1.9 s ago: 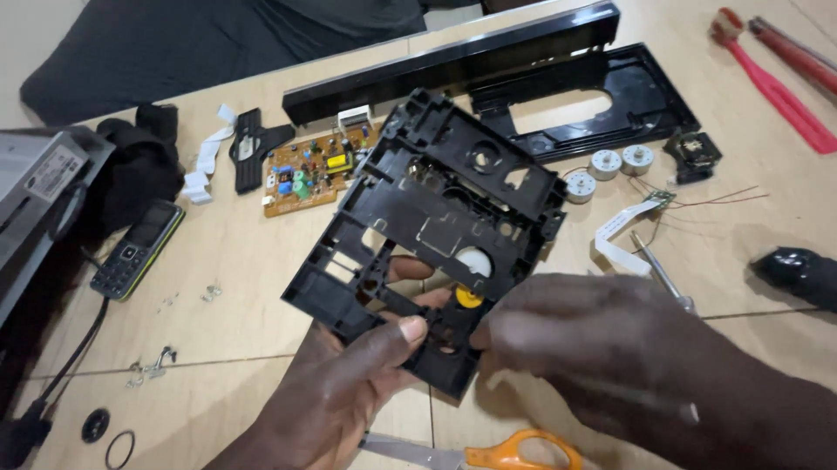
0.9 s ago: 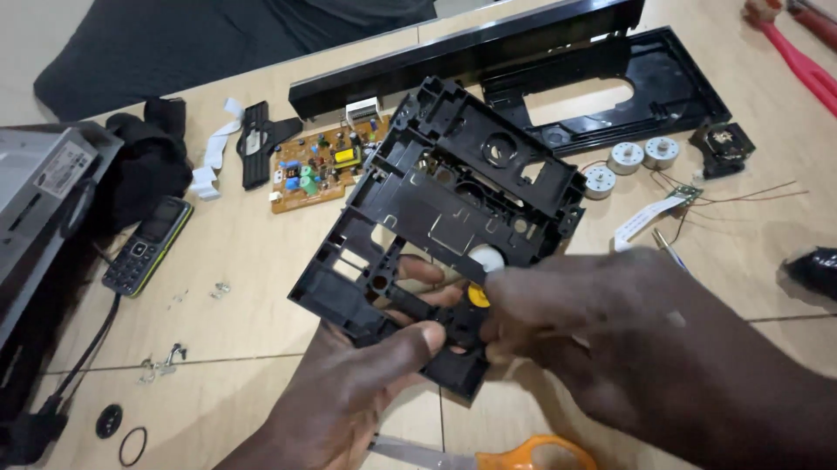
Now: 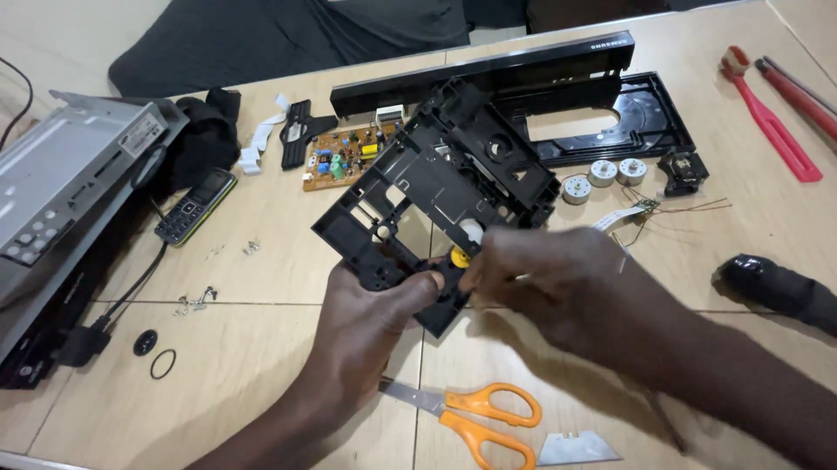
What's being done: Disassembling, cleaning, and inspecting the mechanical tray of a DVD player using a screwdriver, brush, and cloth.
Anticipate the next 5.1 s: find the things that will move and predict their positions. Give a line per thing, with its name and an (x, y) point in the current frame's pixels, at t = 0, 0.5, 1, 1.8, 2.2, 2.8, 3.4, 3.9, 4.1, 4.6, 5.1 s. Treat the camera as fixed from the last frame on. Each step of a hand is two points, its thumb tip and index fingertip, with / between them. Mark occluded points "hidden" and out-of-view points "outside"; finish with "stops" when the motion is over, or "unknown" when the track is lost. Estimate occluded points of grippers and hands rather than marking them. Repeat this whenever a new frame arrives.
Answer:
large black plastic DVD tray chassis: (439, 205) (437, 203) (438, 204) (425, 197) (438, 344) (389, 318) (369, 316) (400, 313) (396, 301) (405, 305) (405, 305)
small black frame with white and yellow gears: (424, 234) (419, 231) (420, 229) (414, 229) (427, 323) (416, 323) (400, 287) (478, 190) (482, 179) (492, 151) (468, 175)
long thin metal needle tool: (556, 272) (554, 280) (546, 375) (686, 174) (747, 229) (451, 366) (517, 351) (668, 274) (678, 262) (683, 239) (660, 235)
left hand: (435, 275)/(408, 249) (437, 272)/(427, 244) (435, 272)/(440, 255) (404, 272)/(408, 223) (369, 339)/(395, 319) (344, 340)/(364, 278) (328, 335)/(313, 232) (368, 328)/(349, 236) (349, 306)/(341, 229) (294, 255)/(306, 206) (356, 325)/(287, 176)
right hand: (481, 307)/(491, 304) (476, 298)/(494, 304) (491, 316)/(472, 318) (564, 168)/(595, 198) (591, 179)/(580, 181) (373, 374)/(396, 351) (430, 277)/(430, 317) (551, 171)/(520, 219) (553, 160)/(520, 214) (563, 139)/(523, 182) (540, 166)/(500, 205)

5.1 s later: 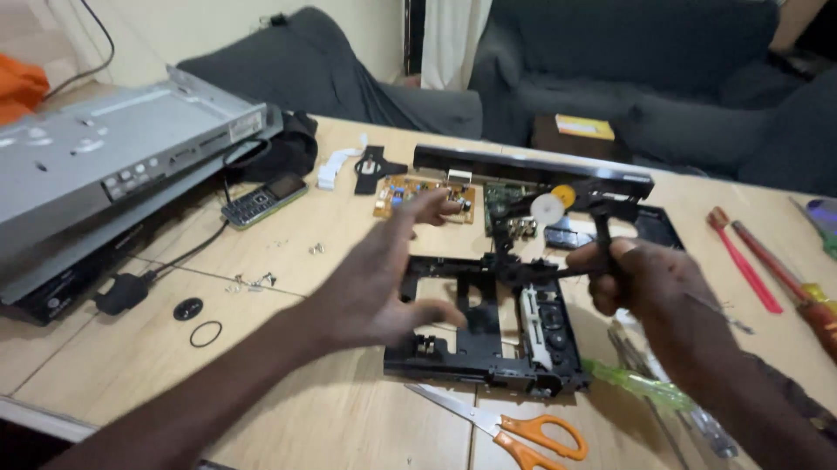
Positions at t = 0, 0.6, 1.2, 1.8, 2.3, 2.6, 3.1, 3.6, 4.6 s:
small black frame with white and yellow gears: (556, 235) (534, 239) (521, 236) (526, 258) (542, 289) (544, 286) (545, 284) (546, 286) (503, 284)
long thin metal needle tool: (713, 311) (700, 345) (725, 323) (737, 324) (704, 348) (704, 345) (720, 348) (725, 348) (641, 329)
left hand: (465, 325)/(443, 190) (499, 294)/(490, 187) (495, 286)/(479, 187) (497, 307)/(493, 200) (499, 348)/(511, 218) (500, 341)/(509, 214) (498, 337)/(507, 216) (498, 345)/(505, 218) (477, 261)/(479, 219)
right hand: (624, 240)/(574, 266) (599, 254)/(549, 279) (652, 230)/(605, 233) (645, 238)/(601, 233) (595, 274)/(567, 287) (594, 279)/(571, 296) (613, 270)/(570, 293) (612, 264)/(569, 290) (561, 336)/(555, 319)

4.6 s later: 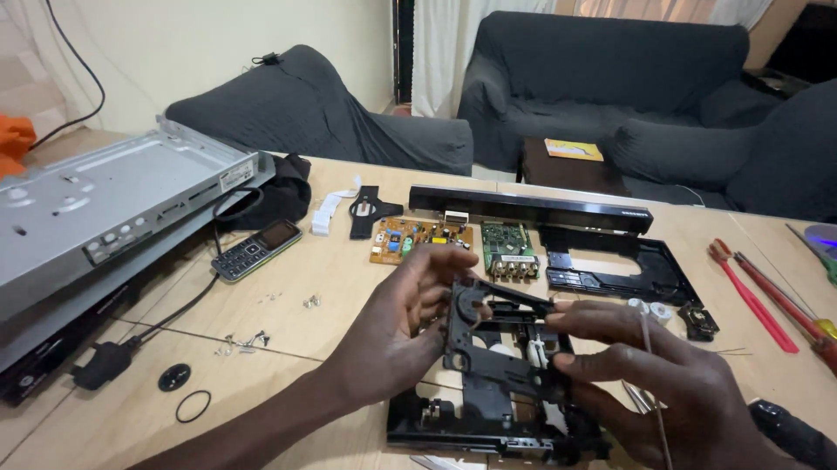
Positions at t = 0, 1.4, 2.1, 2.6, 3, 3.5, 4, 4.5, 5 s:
small black frame with white and yellow gears: (504, 337) (511, 327) (508, 323) (506, 320) (507, 320) (506, 318) (504, 318) (520, 352) (689, 230)
long thin metal needle tool: (654, 385) (646, 390) (643, 397) (642, 391) (642, 391) (646, 399) (623, 392) (601, 386) (794, 243)
left hand: (475, 315)/(475, 266) (464, 320)/(488, 269) (459, 320)/(486, 268) (459, 320)/(485, 268) (462, 319)/(486, 267) (461, 309)/(482, 262) (459, 306)/(480, 259) (483, 332)/(506, 286) (475, 310)/(492, 268)
right hand: (568, 391)/(561, 374) (576, 380)/(557, 355) (569, 370)/(559, 356) (568, 369)/(559, 361) (571, 366)/(560, 357) (568, 363)/(559, 357) (573, 394)/(576, 272) (529, 423)/(543, 296) (699, 293)/(712, 195)

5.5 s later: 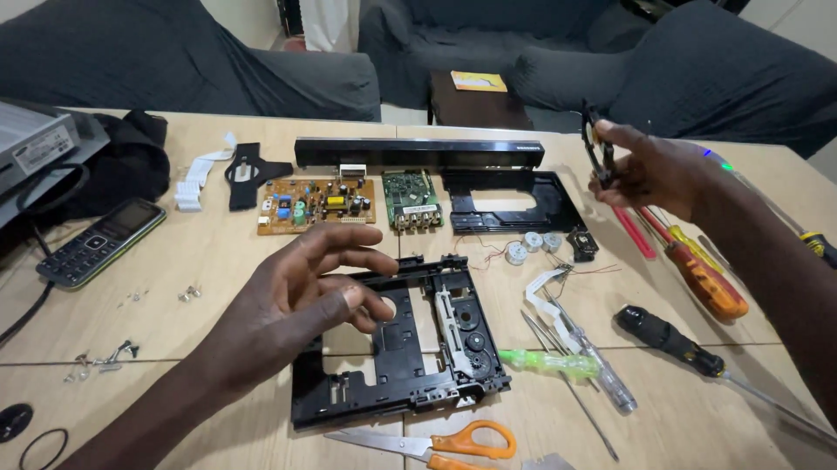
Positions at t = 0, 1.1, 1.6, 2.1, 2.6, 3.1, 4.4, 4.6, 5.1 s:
large black plastic DVD tray chassis: (396, 339) (390, 323) (393, 314) (404, 305) (418, 299) (409, 305) (410, 324) (394, 307) (370, 299)
small black frame with white and yellow gears: (599, 146) hidden (230, 214) (203, 234) (177, 226) (174, 225) (197, 216) stops
long thin metal needle tool: hidden hidden (292, 207) (242, 218) (220, 213) (221, 216) (506, 279) (530, 268) (536, 289)
left hand: (356, 288)/(383, 240) (380, 344)/(402, 326) (390, 373)/(422, 344) (407, 367)/(438, 337) (419, 362)/(450, 333) (405, 363)/(439, 344) (354, 255)/(343, 249) (253, 174)/(331, 190) (362, 268)/(427, 267)

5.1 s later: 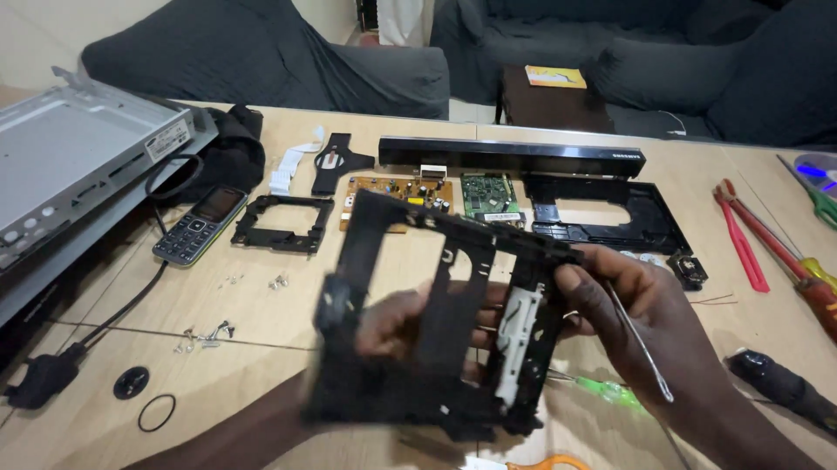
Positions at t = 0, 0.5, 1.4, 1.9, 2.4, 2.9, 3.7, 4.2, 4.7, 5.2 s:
large black plastic DVD tray chassis: (442, 320) (436, 301) (437, 309) (431, 312) (421, 308) (431, 309) (438, 319) (435, 316) (488, 231) (513, 269)
long thin metal needle tool: (638, 339) (618, 346) (590, 344) (594, 349) (528, 336) (575, 316) (571, 358) (604, 378) (616, 317) (666, 307)
left hand: (441, 293)/(507, 296) (423, 266)/(509, 295) (428, 277)/(511, 303) (423, 279)/(504, 304) (414, 273)/(500, 297) (414, 267)/(510, 307) (415, 272)/(496, 313) (417, 257)/(489, 339) (414, 264)/(475, 266) (414, 274)/(472, 274)
right hand: (558, 274)/(531, 285) (555, 278)/(533, 286) (524, 300)/(517, 301) (522, 310)/(519, 309) (498, 368)/(504, 292) (531, 290)/(537, 334) (506, 335)/(518, 318) (521, 326)/(542, 352) (548, 275)/(562, 312) (566, 267)/(557, 309)

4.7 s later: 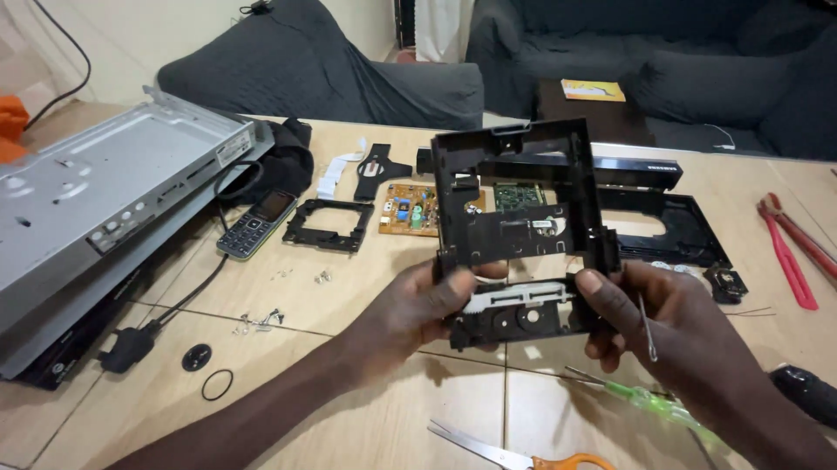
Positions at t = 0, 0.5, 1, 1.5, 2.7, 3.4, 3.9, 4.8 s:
large black plastic DVD tray chassis: (521, 238) (545, 274) (566, 317) (485, 329) (484, 334) (487, 328) (493, 329) (503, 313)
long thin metal needle tool: (647, 326) (699, 317) (761, 307) (718, 408) (681, 385) (684, 374) (680, 370) (698, 381)
left hand: (451, 264)/(507, 271) (452, 271)/(505, 279) (483, 371)/(508, 310) (437, 262)/(422, 288) (393, 232)/(427, 276) (378, 254)/(409, 246) (372, 261)/(424, 226) (376, 243)/(443, 228)
right hand: (579, 283)/(593, 320) (597, 276)/(588, 317) (627, 275)/(612, 303) (599, 298)/(594, 319) (580, 310)/(594, 346) (591, 308)/(602, 330) (593, 306)/(602, 327) (599, 298)/(608, 309)

